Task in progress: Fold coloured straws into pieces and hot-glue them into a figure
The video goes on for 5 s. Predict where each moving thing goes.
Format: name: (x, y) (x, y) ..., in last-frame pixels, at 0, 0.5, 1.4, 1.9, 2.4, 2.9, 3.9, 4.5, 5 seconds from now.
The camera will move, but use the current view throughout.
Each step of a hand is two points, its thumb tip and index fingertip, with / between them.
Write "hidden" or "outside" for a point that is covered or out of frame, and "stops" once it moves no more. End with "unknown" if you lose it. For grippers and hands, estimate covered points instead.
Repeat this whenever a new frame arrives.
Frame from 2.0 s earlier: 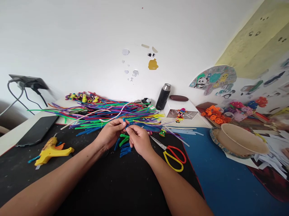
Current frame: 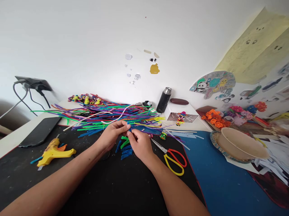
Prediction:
folded blue pipe cleaner piece: (130, 128) (130, 126) (129, 127) (127, 127) (127, 127) (128, 126) (130, 127) (129, 126) (117, 115)
left hand: (132, 127)/(128, 127) (130, 125)/(128, 126) (129, 126)/(127, 128) (128, 122)/(124, 128) (128, 123)/(126, 127) (128, 124)/(128, 126) (129, 126)/(128, 128) (128, 124)/(126, 127) (117, 115)/(117, 118)
right hand: (128, 132)/(131, 141) (129, 130)/(127, 137) (129, 129)/(128, 134) (129, 129)/(129, 135) (128, 129)/(128, 134) (131, 128)/(129, 134) (130, 128)/(131, 135) (130, 128)/(129, 135) (121, 133)/(120, 139)

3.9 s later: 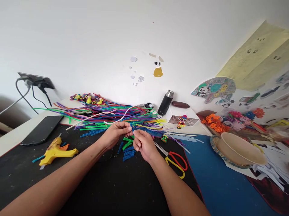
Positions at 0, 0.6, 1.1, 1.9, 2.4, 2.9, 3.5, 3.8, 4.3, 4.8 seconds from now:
folded blue pipe cleaner piece: (133, 128) (132, 128) (122, 117) (119, 160) (129, 183) (108, 143) (122, 119) (123, 120) (133, 128) (134, 128)
yellow hot glue gun: (54, 152) (54, 152) (54, 152) (51, 153) (25, 159) (117, 119) (147, 124) (146, 124) (143, 127) (142, 128)
left hand: (133, 128)/(131, 129) (133, 126)/(130, 128) (123, 117)/(122, 119) (115, 167)/(124, 160) (125, 202)/(133, 183) (106, 138)/(109, 138) (123, 118)/(119, 120) (124, 120)/(121, 122) (134, 128)/(131, 129) (135, 130)/(132, 130)
right hand: (134, 130)/(134, 136) (134, 130)/(132, 136) (124, 134)/(123, 140) (48, 167)/(65, 144) (24, 171)/(38, 162) (119, 120)/(115, 130) (144, 123)/(138, 128) (143, 124)/(137, 130) (140, 125)/(136, 132) (136, 126)/(136, 135)

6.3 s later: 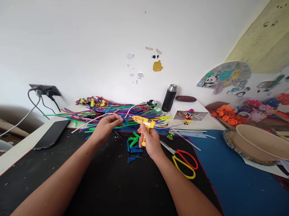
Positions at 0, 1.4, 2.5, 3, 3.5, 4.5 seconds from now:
folded blue pipe cleaner piece: (124, 120) (133, 127) (136, 132) stops
left hand: (124, 119)/(122, 121) (135, 127)/(132, 130) (136, 129)/(133, 137) (139, 132)/(135, 140) (137, 134)/(132, 141) (138, 133)/(136, 142)
right hand: (141, 123)/(137, 133) (135, 128)/(137, 134) (138, 125)/(141, 136) (137, 126)/(142, 136) (138, 125)/(145, 138) (136, 127)/(139, 139)

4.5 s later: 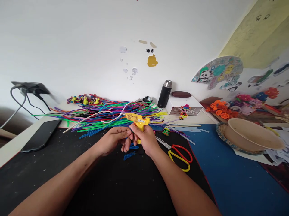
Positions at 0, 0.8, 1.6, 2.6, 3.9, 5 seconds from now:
folded blue pipe cleaner piece: (131, 130) (134, 132) (134, 132) (132, 134) (118, 117) (126, 124)
left hand: (133, 130)/(131, 139) (135, 132)/(133, 139) (135, 132)/(134, 133) (134, 133)/(131, 138) (118, 116)/(116, 118) (126, 124)/(125, 124)
right hand: (131, 124)/(135, 136) (131, 123)/(138, 135) (131, 123)/(138, 135) (131, 124)/(134, 134) (132, 124)/(128, 131) (128, 126)/(132, 134)

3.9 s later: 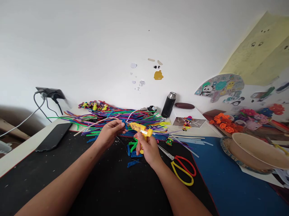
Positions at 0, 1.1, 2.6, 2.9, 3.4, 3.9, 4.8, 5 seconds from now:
folded blue pipe cleaner piece: (125, 124) (132, 131) (135, 133) (136, 132) (134, 131) (125, 126) (127, 126) (127, 126)
left hand: (126, 124)/(123, 125) (133, 131)/(131, 131) (134, 130)/(131, 133) (136, 132)/(134, 135) (136, 132)/(134, 134) (126, 123)/(125, 126) (128, 125)/(126, 127) (129, 125)/(127, 127)
right hand: (139, 131)/(134, 138) (135, 133)/(137, 141) (137, 132)/(142, 146) (138, 132)/(142, 144) (137, 132)/(140, 145) (145, 127)/(139, 134) (139, 131)/(137, 143) (139, 131)/(137, 144)

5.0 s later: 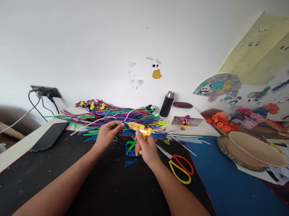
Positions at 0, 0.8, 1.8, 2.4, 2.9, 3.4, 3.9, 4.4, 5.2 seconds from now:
folded blue pipe cleaner piece: (125, 125) (126, 126) (126, 126) (125, 126) (128, 129) (134, 140) (139, 150) (125, 126) (125, 126)
yellow hot glue gun: (142, 130) (142, 130) (142, 131) (142, 131) (148, 128) (148, 126) (150, 126) (144, 128) (142, 131)
left hand: (126, 124)/(124, 126) (127, 125)/(125, 127) (126, 125)/(125, 126) (125, 124)/(124, 126) (130, 129)/(127, 131) (137, 138)/(135, 139) (140, 147)/(137, 149) (125, 123)/(123, 125) (126, 125)/(124, 126)
right hand: (137, 130)/(135, 143) (137, 130)/(136, 143) (136, 130)/(138, 146) (137, 130)/(134, 141) (146, 125)/(137, 131) (149, 123)/(138, 125) (151, 123)/(140, 125) (144, 127)/(134, 136) (139, 129)/(135, 144)

